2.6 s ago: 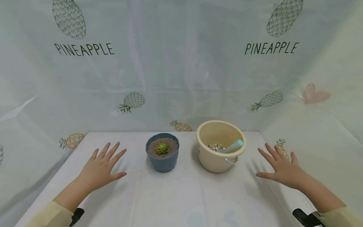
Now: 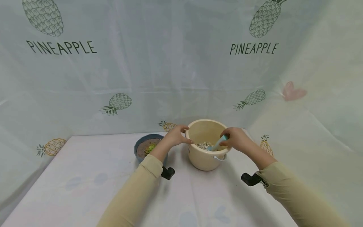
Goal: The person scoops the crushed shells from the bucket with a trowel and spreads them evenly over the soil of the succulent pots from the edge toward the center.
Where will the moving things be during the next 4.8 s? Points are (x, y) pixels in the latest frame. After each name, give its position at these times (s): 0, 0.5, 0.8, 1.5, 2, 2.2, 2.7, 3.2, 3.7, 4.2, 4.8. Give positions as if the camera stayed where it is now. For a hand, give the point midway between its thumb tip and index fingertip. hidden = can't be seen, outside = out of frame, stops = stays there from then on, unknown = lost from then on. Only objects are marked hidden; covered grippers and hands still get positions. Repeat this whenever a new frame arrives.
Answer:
light blue trowel: (217, 145) (216, 140) (213, 140) (213, 143) (212, 143) (213, 142) (214, 140) (216, 138) (220, 134) (219, 132) (204, 128)
left hand: (193, 135) (192, 135) (193, 135) (193, 135) (193, 135) (193, 135) (193, 135) (193, 135) (193, 135) (188, 134) (170, 130)
right hand: (222, 142) (223, 136) (222, 138) (220, 141) (221, 139) (223, 137) (229, 132) (233, 131) (239, 128) (239, 125) (222, 121)

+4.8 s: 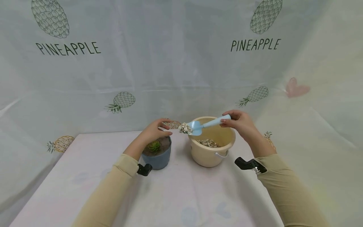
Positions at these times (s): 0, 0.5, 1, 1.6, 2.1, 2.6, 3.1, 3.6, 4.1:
light blue trowel: (205, 125) (185, 129) (171, 134) (162, 140) (160, 137) (160, 139) (159, 136) stops
left hand: (172, 128) (155, 130) (140, 133) (138, 146) (141, 144) (143, 145) stops
right hand: (224, 118) (203, 120) (188, 126) (176, 131) (171, 126) (170, 127) (166, 123) stops

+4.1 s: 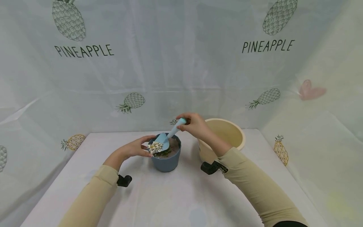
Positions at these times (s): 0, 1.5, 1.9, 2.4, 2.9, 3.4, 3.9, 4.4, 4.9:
light blue trowel: (168, 136) (168, 137) (168, 137) (168, 135) (170, 134) (186, 132) (211, 129) (227, 128) (231, 135)
left hand: (154, 147) (155, 147) (155, 148) (155, 148) (155, 149) (161, 141) (184, 142) (202, 140) (204, 137)
right hand: (176, 123) (176, 125) (175, 123) (173, 123) (178, 122) (198, 121) (228, 121) (245, 121) (242, 130)

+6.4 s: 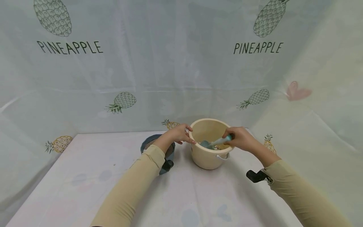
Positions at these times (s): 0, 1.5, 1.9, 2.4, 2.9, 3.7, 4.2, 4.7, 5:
light blue trowel: (215, 143) (219, 142) (219, 140) (220, 136) (220, 130) (194, 123) (178, 131) (170, 138) (166, 140)
left hand: (195, 137) (195, 137) (195, 137) (192, 136) (181, 130) (151, 132) (143, 141) (143, 150) (145, 148)
right hand: (226, 143) (235, 135) (237, 133) (240, 129) (241, 123) (212, 116) (195, 122) (186, 127) (181, 129)

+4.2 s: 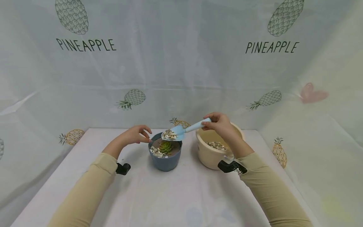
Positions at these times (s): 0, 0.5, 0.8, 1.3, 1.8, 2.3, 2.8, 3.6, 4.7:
light blue trowel: (186, 130) (178, 136) (174, 138) (173, 136) (171, 136) stops
left hand: (151, 138) (152, 147) (154, 145) (154, 145) (153, 145) (149, 147) (152, 146) stops
right hand: (204, 121) (194, 126) (189, 127) (183, 126) (178, 125) stops

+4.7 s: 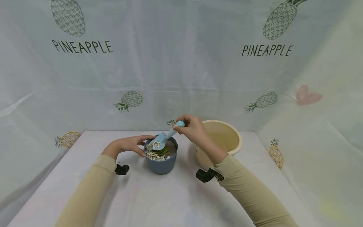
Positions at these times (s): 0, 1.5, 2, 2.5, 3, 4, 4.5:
light blue trowel: (167, 137) (166, 137) (167, 137) (169, 138) (182, 133) (222, 128) (220, 138)
left hand: (151, 148) (151, 150) (151, 150) (152, 151) (153, 134) (200, 138) (200, 138)
right hand: (175, 125) (172, 127) (173, 127) (176, 128) (194, 125) (239, 124) (234, 134)

